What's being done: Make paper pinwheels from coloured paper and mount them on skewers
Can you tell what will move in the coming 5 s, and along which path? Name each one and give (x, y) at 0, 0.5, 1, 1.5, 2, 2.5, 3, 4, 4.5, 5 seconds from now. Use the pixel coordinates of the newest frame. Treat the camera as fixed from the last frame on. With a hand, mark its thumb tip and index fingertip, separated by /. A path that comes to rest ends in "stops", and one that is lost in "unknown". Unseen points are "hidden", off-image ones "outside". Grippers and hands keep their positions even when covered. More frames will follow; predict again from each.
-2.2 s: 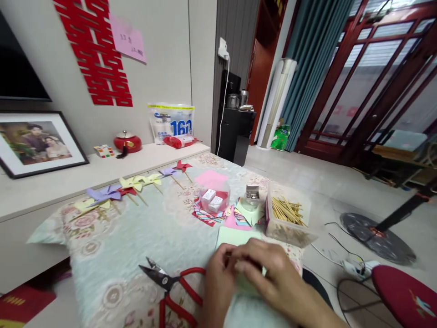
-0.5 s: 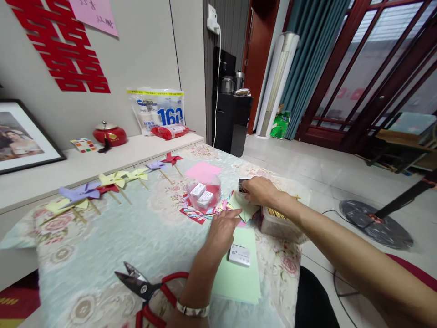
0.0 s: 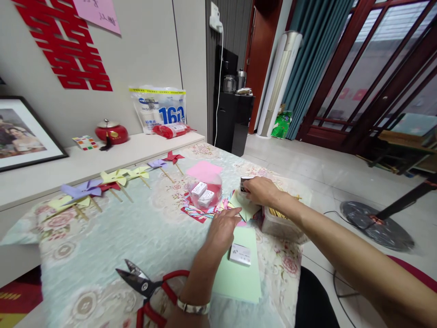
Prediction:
light green paper square: (245, 209) (245, 209) (245, 209) (247, 207) (244, 205) (245, 205) (243, 204) (229, 207) (215, 213) (195, 238)
left hand: (229, 225)/(244, 220) (229, 225)/(245, 218) (231, 227)/(250, 224) (233, 226)/(251, 218) (235, 225)/(252, 216) (237, 223)/(250, 217) (237, 220)/(249, 216) (209, 201)/(212, 200) (193, 203)/(194, 204) (178, 236)/(180, 226)
right hand: (251, 193)/(248, 192) (251, 193)/(248, 193) (251, 194)/(248, 193) (252, 195)/(249, 193) (253, 194)/(249, 193) (251, 195)/(247, 192) (252, 194)/(249, 193) (250, 195)/(247, 194) (233, 203)/(230, 189) (192, 249)/(205, 205)

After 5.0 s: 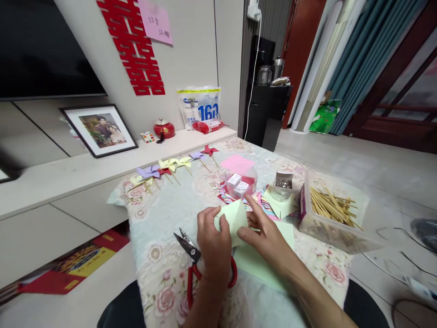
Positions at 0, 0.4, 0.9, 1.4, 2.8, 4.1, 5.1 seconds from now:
light green paper square: (233, 220) (244, 218) (248, 217) (255, 219) (252, 229) (255, 225) (249, 226)
left hand: (220, 216)/(221, 208) (234, 217)/(209, 204) (239, 225)/(230, 209) (247, 224)/(246, 218) (250, 224)/(245, 217) (244, 222)/(248, 226) (246, 221)/(245, 225)
right hand: (235, 228)/(243, 193) (249, 222)/(254, 195) (250, 223)/(250, 200) (253, 226)/(248, 202) (263, 221)/(254, 223) (250, 225)/(255, 224) (256, 221)/(258, 225)

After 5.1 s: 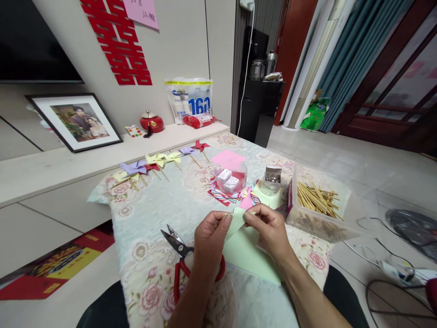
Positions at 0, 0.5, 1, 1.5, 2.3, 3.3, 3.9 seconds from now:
light green paper square: (236, 220) (238, 218) (240, 212) (240, 211) (236, 215) (218, 212) (186, 217)
red-handled scissors: (184, 253) (184, 253) (184, 253) (184, 253) (184, 253) (184, 253) (169, 246)
left hand: (234, 216)/(233, 219) (236, 216)/(234, 219) (237, 219)/(231, 210) (239, 221)/(232, 205) (231, 217)/(236, 216) (217, 209)/(218, 210) (185, 211)/(188, 211)
right hand: (244, 215)/(245, 219) (247, 212)/(248, 216) (253, 207)/(254, 211) (255, 206)/(256, 210) (246, 215)/(245, 210) (252, 211)/(249, 211) (204, 270)/(195, 265)

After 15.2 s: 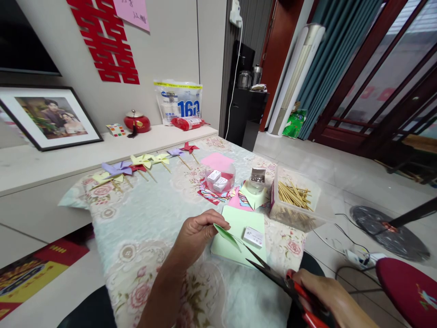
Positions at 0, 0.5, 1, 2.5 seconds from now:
light green paper square: (227, 236) (230, 238) (235, 243) (234, 243)
left hand: (220, 226)/(226, 228) (222, 228)/(229, 229) (229, 233)/(236, 234) (227, 231)/(233, 233)

